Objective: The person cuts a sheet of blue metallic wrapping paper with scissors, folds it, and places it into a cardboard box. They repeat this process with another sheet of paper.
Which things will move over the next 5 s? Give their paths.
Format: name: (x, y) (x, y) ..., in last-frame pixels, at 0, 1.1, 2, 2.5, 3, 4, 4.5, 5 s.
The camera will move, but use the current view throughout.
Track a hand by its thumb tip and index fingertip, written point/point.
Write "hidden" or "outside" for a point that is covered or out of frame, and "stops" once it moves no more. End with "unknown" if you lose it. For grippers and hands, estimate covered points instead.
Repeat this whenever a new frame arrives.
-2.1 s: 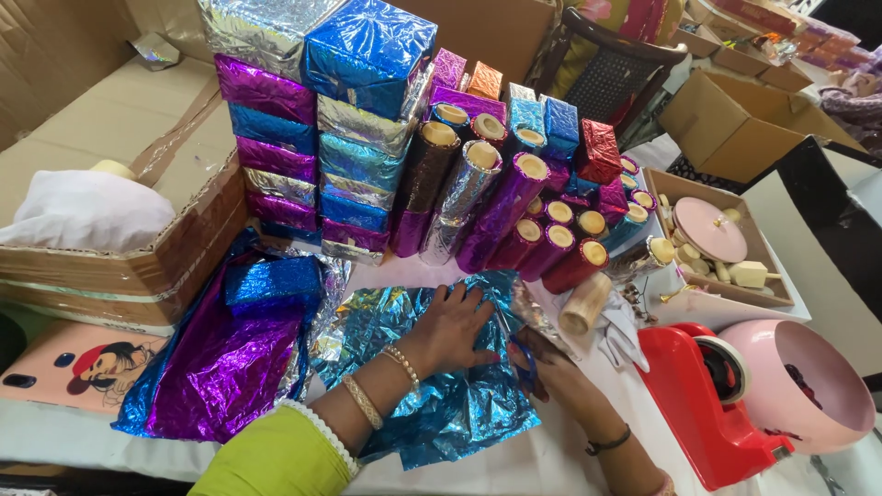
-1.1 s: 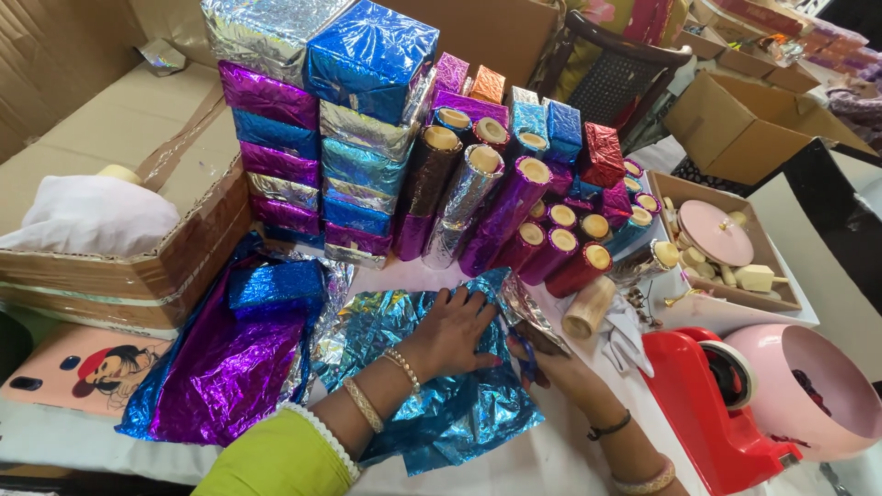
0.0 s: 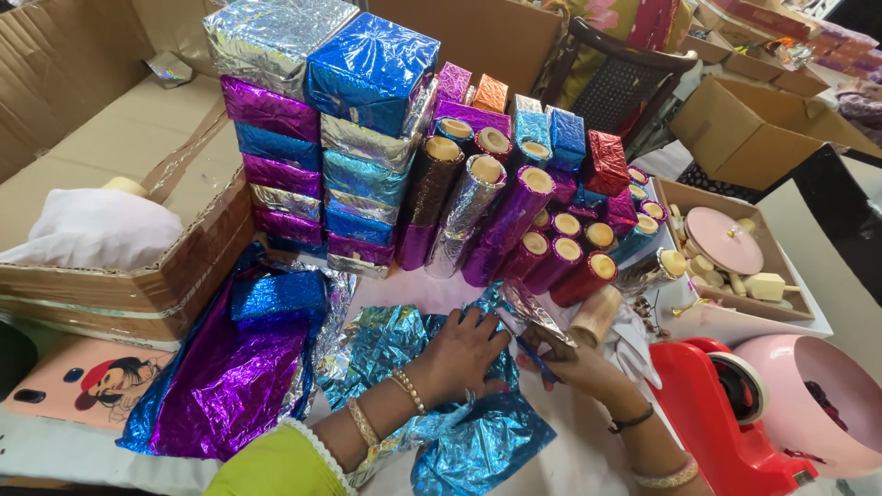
blue-handled scissors: (532, 354) (562, 369) (586, 380) stops
turquoise foil sheet: (448, 411) (449, 400) (434, 385) (394, 355) (451, 372) (435, 355) stops
small turquoise foil offcut: (535, 313) (535, 313) (572, 279) (456, 409) (450, 335) hidden hidden hidden
left hand: (503, 393)/(502, 338) (494, 361)/(492, 316) (487, 335)/(476, 306) (475, 293)/(468, 284) (432, 385)/(435, 336) outside outside outside
right hand: (535, 362)/(523, 333) (549, 388)/(560, 354) (562, 270)/(557, 257) (451, 376)/(432, 364) (453, 337)/(436, 332) (452, 346)/(434, 352) (451, 354)/(435, 355) (452, 358)/(433, 361)

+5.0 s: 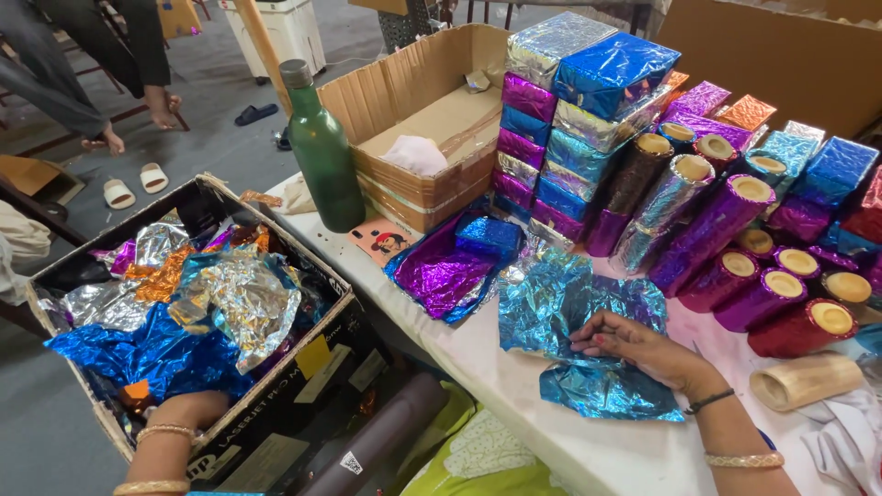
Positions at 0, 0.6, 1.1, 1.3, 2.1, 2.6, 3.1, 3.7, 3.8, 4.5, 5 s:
turquoise foil sheet: (586, 331) (588, 329) (592, 326) (590, 330) (591, 336) (595, 337) (588, 352) (622, 358) (621, 355) (620, 363) (621, 374)
ragged turquoise and silver foil sheet: (252, 300) (252, 300) (261, 335) (250, 352) (252, 360) (254, 366) (254, 366) hidden hidden hidden hidden
left hand: (226, 411)/(220, 414) (235, 359)/(222, 312) (222, 375)/(231, 358) (240, 406)/(225, 389) (250, 405)/(246, 406) (261, 363)/(260, 358) (526, 332)/(523, 309) (580, 373)/(605, 338) (594, 344)/(602, 322) (590, 296)/(596, 285) (602, 265)/(597, 259)
right hand: (597, 337)/(580, 337) (597, 336)/(583, 335) (601, 333)/(587, 334) (603, 334)/(587, 335) (606, 339)/(589, 340) (605, 340)/(588, 340) (612, 339)/(602, 341) (645, 341)/(647, 327) (645, 358)/(640, 336) (626, 361)/(637, 334) (637, 379)/(647, 345)

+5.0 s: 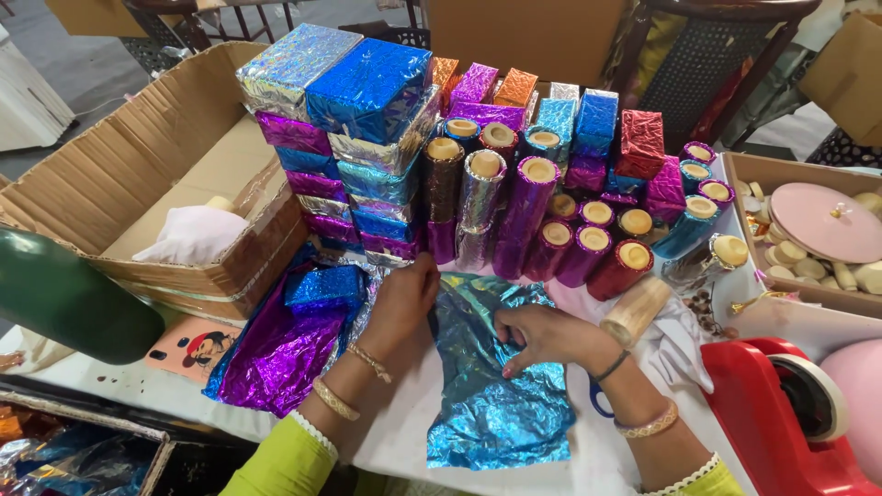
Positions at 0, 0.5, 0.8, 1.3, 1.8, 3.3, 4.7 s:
turquoise foil sheet: (493, 379) (513, 376) (516, 383) (526, 400) (508, 380) (489, 383) (502, 357)
left hand: (438, 277)/(432, 272) (467, 288)/(467, 293) (473, 298)/(473, 301) (473, 316)/(474, 287) (480, 329)/(483, 296) (467, 316)/(470, 305) (481, 366)/(488, 329)
right hand: (507, 378)/(505, 338) (495, 306)/(507, 264) (499, 303)/(499, 273) (505, 318)/(509, 305) (516, 306)/(521, 295) (479, 325)/(500, 304) (525, 305)/(538, 301)

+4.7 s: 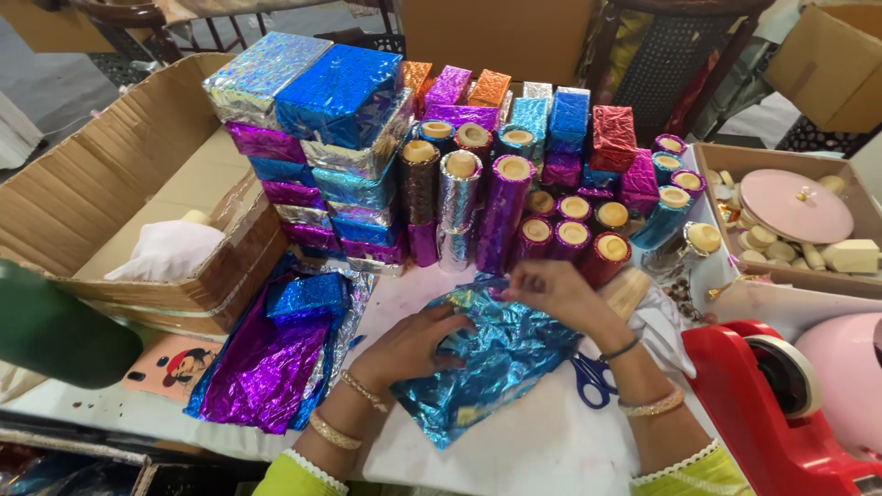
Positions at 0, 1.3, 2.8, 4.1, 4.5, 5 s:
turquoise foil sheet: (482, 355) (460, 357) (254, 335) (218, 379) (205, 390) (218, 397)
left hand: (463, 366)/(467, 328) (432, 331)/(426, 292) (229, 381)/(236, 358) (246, 386)/(256, 353) (203, 375)/(199, 352) (209, 359)/(205, 343)
right hand: (504, 303)/(516, 298) (504, 310)/(495, 273) (335, 302)/(312, 266) (285, 340)/(272, 303) (297, 350)/(287, 325) (383, 354)/(379, 343)

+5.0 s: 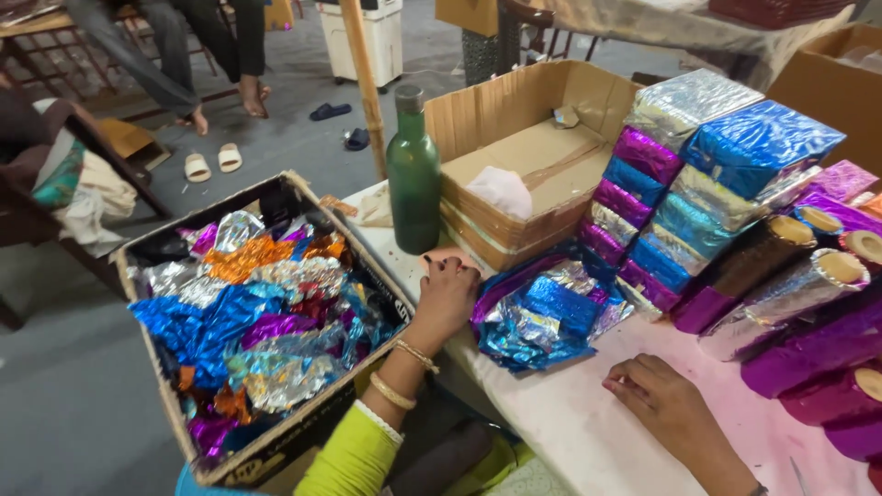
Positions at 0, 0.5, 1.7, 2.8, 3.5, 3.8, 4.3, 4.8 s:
ragged turquoise and silver foil sheet: (289, 369) (289, 369) (289, 369) (322, 356) (420, 263) (647, 263) (789, 467) (746, 469)
dark blue foil sheet: hidden hidden hidden (656, 322) outside outside outside outside
left hand: (469, 289)/(471, 276) (284, 261)/(288, 254) (395, 292)/(384, 289) (339, 334)/(340, 329) (459, 187)/(428, 219) (784, 347)/(718, 331) outside outside
right hand: (612, 389)/(612, 377) (587, 405)/(614, 405) (526, 407)/(531, 387) (671, 355)/(673, 342) (854, 488)/(832, 474) outside (868, 488)/(859, 443) outside/(860, 466)

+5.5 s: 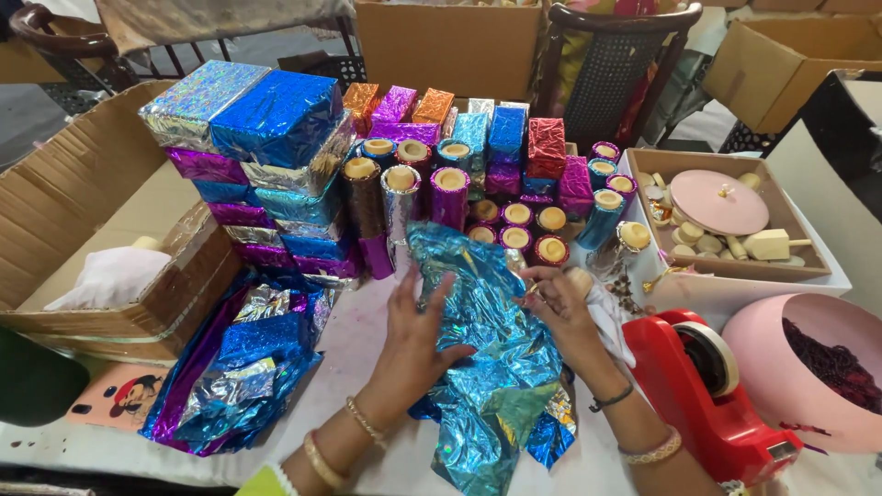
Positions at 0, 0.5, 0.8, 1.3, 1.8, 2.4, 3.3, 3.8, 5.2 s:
ragged turquoise and silver foil sheet: (485, 351) (487, 389) (481, 397) (514, 410) (470, 402) (464, 401) (459, 395) (459, 393) (467, 402)
left hand: (471, 360)/(467, 281) (416, 371)/(400, 337) (382, 394)/(379, 387) (479, 417)/(456, 340) (406, 337)/(411, 323) (395, 337)/(390, 324) (423, 347)/(424, 320) (409, 332)/(403, 321) (384, 353)/(386, 310)
right hand: (525, 302)/(521, 277) (548, 289)/(555, 272) (556, 301)/(565, 276) (548, 288)/(536, 287) (529, 308)/(529, 290) (531, 304)/(528, 289) (446, 387)/(446, 357) (457, 408)/(436, 333) (459, 406)/(440, 328)

